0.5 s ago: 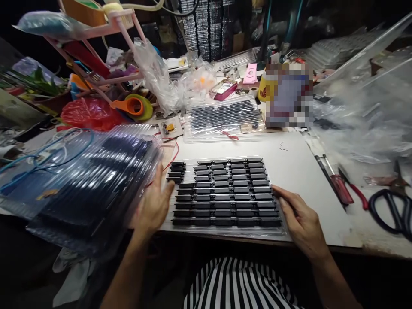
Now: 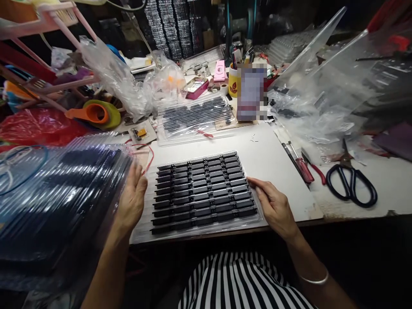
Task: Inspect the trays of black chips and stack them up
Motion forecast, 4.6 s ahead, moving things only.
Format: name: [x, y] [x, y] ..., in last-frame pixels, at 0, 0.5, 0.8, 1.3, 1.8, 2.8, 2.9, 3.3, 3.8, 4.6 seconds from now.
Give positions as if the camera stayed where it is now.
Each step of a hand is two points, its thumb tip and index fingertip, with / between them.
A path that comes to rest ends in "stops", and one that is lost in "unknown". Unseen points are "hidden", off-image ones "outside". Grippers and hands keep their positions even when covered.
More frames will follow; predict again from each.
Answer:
clear plastic cover tray: [64, 210] [64, 210] [64, 210] [64, 210] [64, 210] [64, 210] [64, 210] [67, 202] outside [205, 190]
left hand: [146, 177]/[135, 163] [137, 193]/[136, 183] [135, 200]/[134, 190] [130, 225]/[134, 214] [131, 231]/[134, 217] [63, 244]/[48, 232] [76, 225]/[68, 211] [34, 203]/[27, 201] outside [140, 190]/[144, 174]
right hand: [257, 189]/[247, 178] [256, 186]/[246, 175] [252, 190]/[245, 175] [248, 195]/[246, 178] [249, 194]/[247, 178] unknown

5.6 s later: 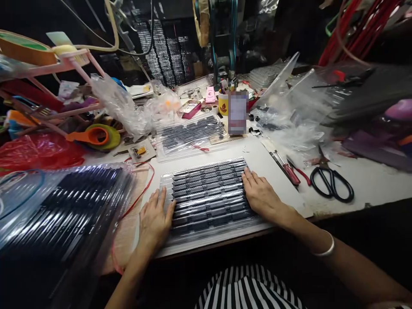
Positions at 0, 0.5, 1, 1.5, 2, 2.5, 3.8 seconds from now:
clear plastic tray of black chips: [209, 204] [223, 242] [204, 202] [212, 212] [206, 206] [203, 205] [213, 193]
clear plastic cover tray: [209, 200] [223, 237] [205, 206] [212, 217] [205, 210] [202, 210] [228, 191]
left hand: [172, 203]/[164, 190] [144, 264]/[162, 235] [121, 224]/[130, 214] [157, 211]/[149, 204] [154, 216]/[152, 203] [153, 218]/[152, 203] [123, 229]/[138, 210]
right hand: [252, 188]/[242, 175] [290, 223]/[262, 207] [281, 186]/[269, 177] [248, 186]/[251, 182] [250, 186]/[239, 175] [208, 187]/[206, 189] [273, 175]/[266, 159]

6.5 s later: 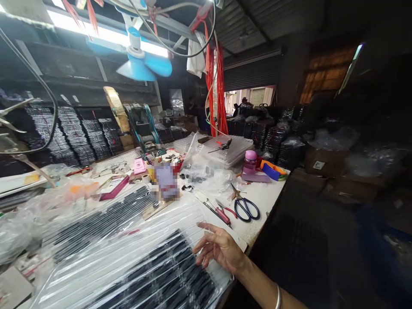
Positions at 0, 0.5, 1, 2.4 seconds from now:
clear plastic tray of black chips: [132, 266] [138, 274] outside outside
right hand: [205, 232]/[198, 227] [211, 234]/[201, 229] [204, 229]/[193, 225] [207, 259]/[208, 259]

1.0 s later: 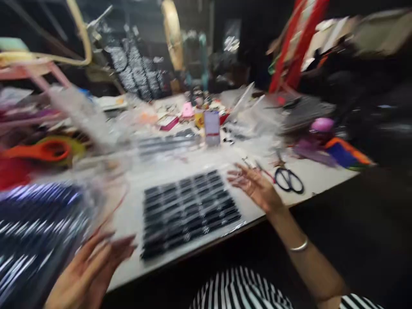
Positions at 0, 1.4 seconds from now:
clear plastic tray of black chips: [177, 202] [183, 215]
left hand: [117, 232]/[123, 223] [103, 264]/[102, 249]
right hand: [248, 174]/[237, 167] [240, 197]/[238, 198]

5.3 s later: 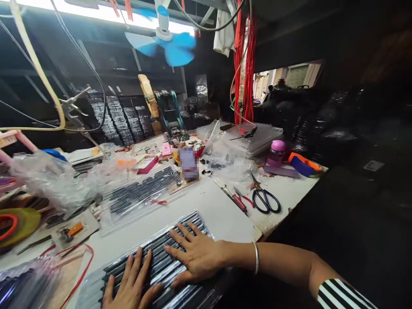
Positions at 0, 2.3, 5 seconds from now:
clear plastic tray of black chips: [158, 266] [312, 274] hidden
clear plastic cover tray: [158, 270] [308, 277] hidden
left hand: [153, 278]/[149, 253] [301, 287]/[289, 286] unknown
right hand: [171, 288]/[164, 245] [331, 231]/[329, 231] unknown

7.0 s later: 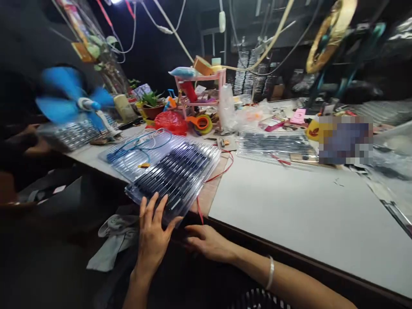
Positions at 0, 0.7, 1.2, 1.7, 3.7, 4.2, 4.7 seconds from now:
closed clear tray of black chips: hidden hidden hidden [209, 204] [340, 265] [327, 237] [288, 232]
red plastic string: [209, 180] [209, 180] [209, 180] [209, 180] [202, 221] [210, 189] [210, 189]
left hand: [179, 216]/[167, 196] [189, 216]/[171, 195] [189, 210]/[176, 195] [184, 205]/[171, 192] [195, 239]/[196, 236] unknown
right hand: [186, 243]/[181, 233] [190, 242]/[186, 225] [187, 228]/[191, 220] [224, 219]/[225, 225] [339, 307]/[309, 298] outside/[291, 302] [347, 225]/[345, 210]

